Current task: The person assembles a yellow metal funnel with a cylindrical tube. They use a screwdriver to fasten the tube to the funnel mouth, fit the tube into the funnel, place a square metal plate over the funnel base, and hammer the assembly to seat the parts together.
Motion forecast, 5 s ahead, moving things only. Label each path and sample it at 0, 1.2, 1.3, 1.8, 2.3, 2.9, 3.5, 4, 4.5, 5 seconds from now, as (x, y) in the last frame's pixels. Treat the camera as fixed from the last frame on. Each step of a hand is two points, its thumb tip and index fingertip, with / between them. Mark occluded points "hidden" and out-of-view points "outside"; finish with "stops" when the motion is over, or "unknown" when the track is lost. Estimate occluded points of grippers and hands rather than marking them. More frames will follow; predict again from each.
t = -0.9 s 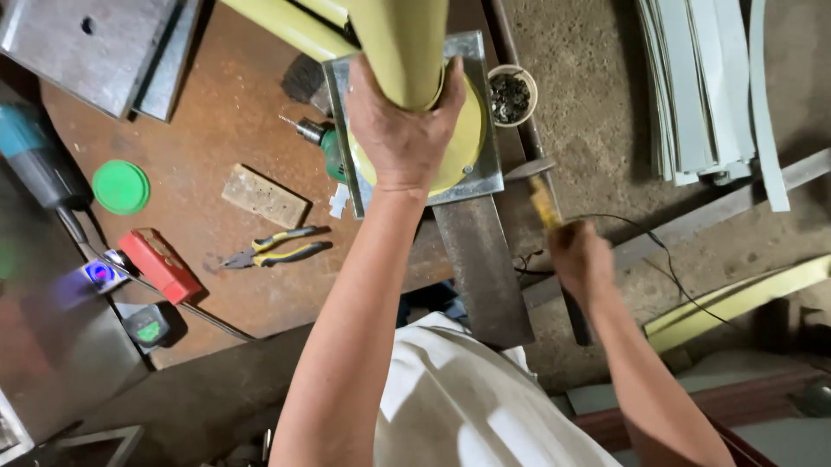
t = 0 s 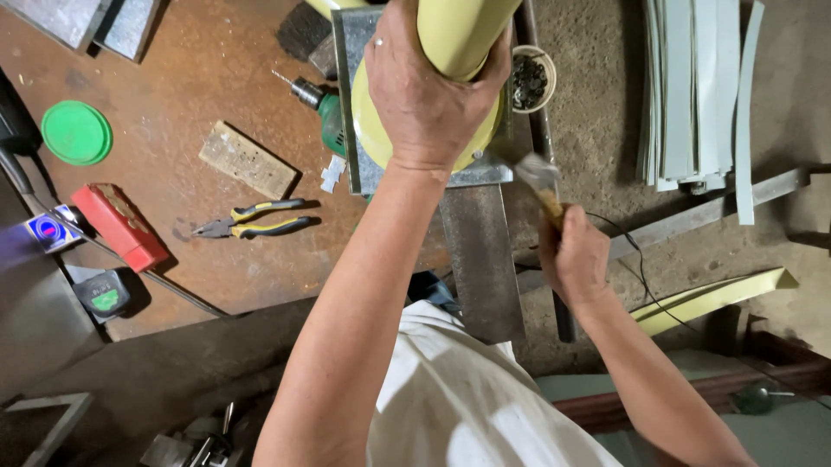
yellow funnel with tube and square metal plate: (448, 58) (461, 58) (459, 61) (454, 65) (468, 56) (496, 46) (12, 159) outside (40, 127) (38, 132)
hammer with yellow handle: (552, 214) (533, 203) (552, 211) (565, 219) (537, 249) (544, 247) (544, 247) hidden hidden hidden
green electric drill: (332, 123) (332, 123) (332, 123) (332, 123) (332, 123) (332, 123) (361, 165) (353, 173) stops
pliers with yellow and black handles: (249, 222) (249, 222) (249, 222) (249, 222) (249, 222) (249, 222) (261, 237) (272, 251) (272, 253) (244, 302)
left hand: (502, 31)/outside (511, 38)/(446, 0) (510, 37)/(445, 0) (503, 42)/(440, 10) (533, 75)/outside (540, 78)/outside (122, 259)/(119, 174) (54, 239)/(71, 162) (100, 193)/(42, 103) (84, 195)/(59, 115)
right hand: (548, 218)/(561, 219) (538, 220)/(549, 219) (549, 224)/(562, 224) (554, 236)/(564, 242) (532, 233)/(539, 219) (527, 160)/(532, 180) (373, 183)/(387, 156) (314, 233)/(319, 220) (324, 257)/(325, 215) (322, 298)/(322, 265)

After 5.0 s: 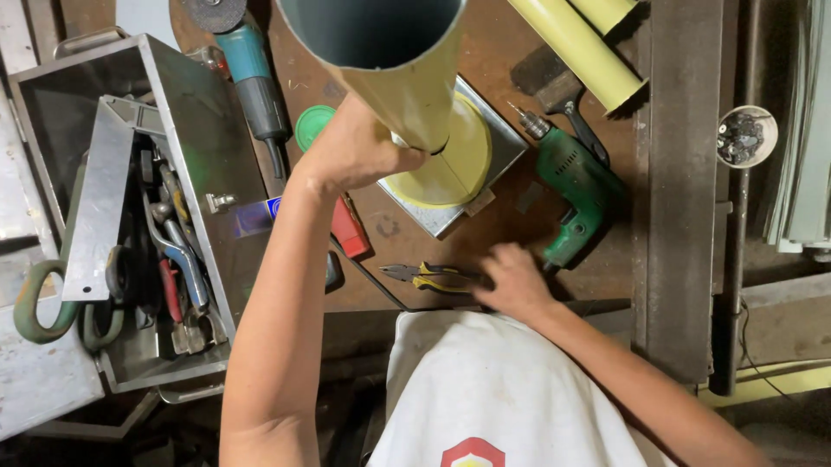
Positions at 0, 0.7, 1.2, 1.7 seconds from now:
yellow funnel with tube and square metal plate: (413, 110) (383, 123) (362, 115) (411, 116)
green electric drill: (575, 182) (579, 177) (571, 183) (579, 198)
left hand: (420, 161)/(430, 102) (445, 160)/(421, 113) (449, 148)/(416, 101) (453, 126)/(425, 113)
right hand: (475, 290)/(482, 261) (575, 199)/(587, 192) (577, 189)/(573, 183) (589, 213)/(590, 189)

